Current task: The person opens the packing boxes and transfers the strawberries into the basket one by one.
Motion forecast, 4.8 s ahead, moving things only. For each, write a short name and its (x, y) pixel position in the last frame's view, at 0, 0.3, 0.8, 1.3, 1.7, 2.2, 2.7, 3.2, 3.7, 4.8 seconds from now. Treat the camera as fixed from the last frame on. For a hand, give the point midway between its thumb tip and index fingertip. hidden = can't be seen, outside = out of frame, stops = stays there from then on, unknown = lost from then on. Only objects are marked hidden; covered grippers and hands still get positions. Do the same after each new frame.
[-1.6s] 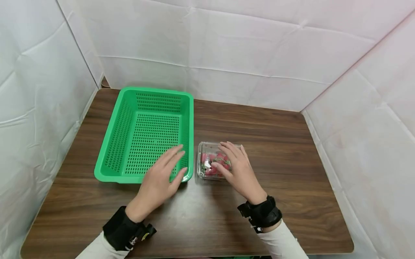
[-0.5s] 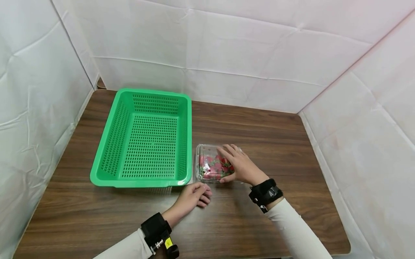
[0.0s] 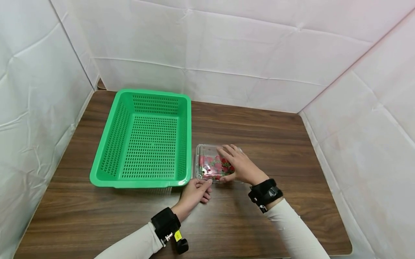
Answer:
right hand: (221, 163) (220, 163) (221, 162) (223, 158) (222, 158) (230, 153) (244, 139) (243, 141) (237, 148) (236, 153)

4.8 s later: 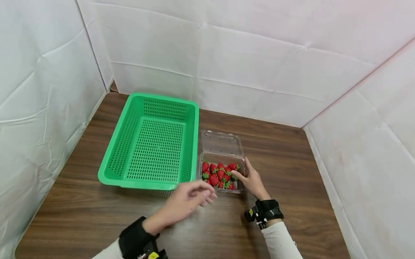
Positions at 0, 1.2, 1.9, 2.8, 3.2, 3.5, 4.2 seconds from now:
red strawberry: (220, 174) (220, 174) (220, 174) (216, 171) (216, 168) (211, 161) (175, 141)
left hand: (214, 190) (121, 141) (120, 142) unknown
right hand: (240, 161) (239, 159) (218, 168) (215, 170) (215, 166) (210, 159) (177, 142)

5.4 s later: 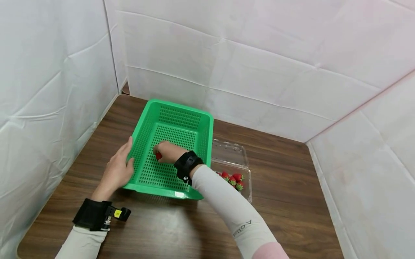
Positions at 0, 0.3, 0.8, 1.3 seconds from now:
red strawberry: (159, 155) (155, 159) (156, 163) (156, 163)

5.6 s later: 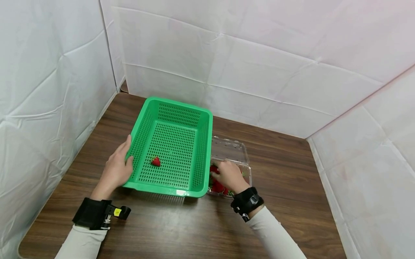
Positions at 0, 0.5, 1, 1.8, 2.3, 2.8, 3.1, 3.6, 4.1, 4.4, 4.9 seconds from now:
red strawberry: (213, 169) (220, 158) (214, 145) (192, 158) (155, 169) stops
right hand: (213, 167) (220, 157) (215, 146) (185, 141) (182, 145) (186, 149) (189, 149) (200, 150) (212, 158) (217, 163) (219, 169)

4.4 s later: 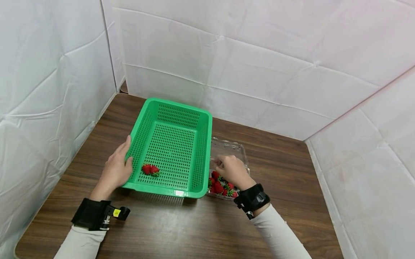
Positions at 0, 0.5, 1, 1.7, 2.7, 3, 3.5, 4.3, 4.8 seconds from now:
red strawberry: (215, 175) (215, 175) (215, 173) (216, 172) (207, 150) (199, 148) (188, 150) (174, 152) (171, 159)
right hand: (217, 164) (218, 171) (216, 172) (215, 174) (206, 150) (199, 149) (189, 151) (176, 154) (176, 161)

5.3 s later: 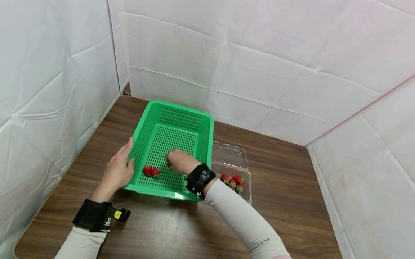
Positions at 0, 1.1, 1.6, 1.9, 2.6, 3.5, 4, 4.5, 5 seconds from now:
red strawberry: (213, 184) (213, 184) (213, 184) (213, 184) (213, 184) (213, 184) (213, 181) (213, 180) (217, 175)
right hand: (173, 163) (169, 161) (177, 157) (192, 156) (215, 167) (210, 184) (211, 185) (212, 182) (213, 175)

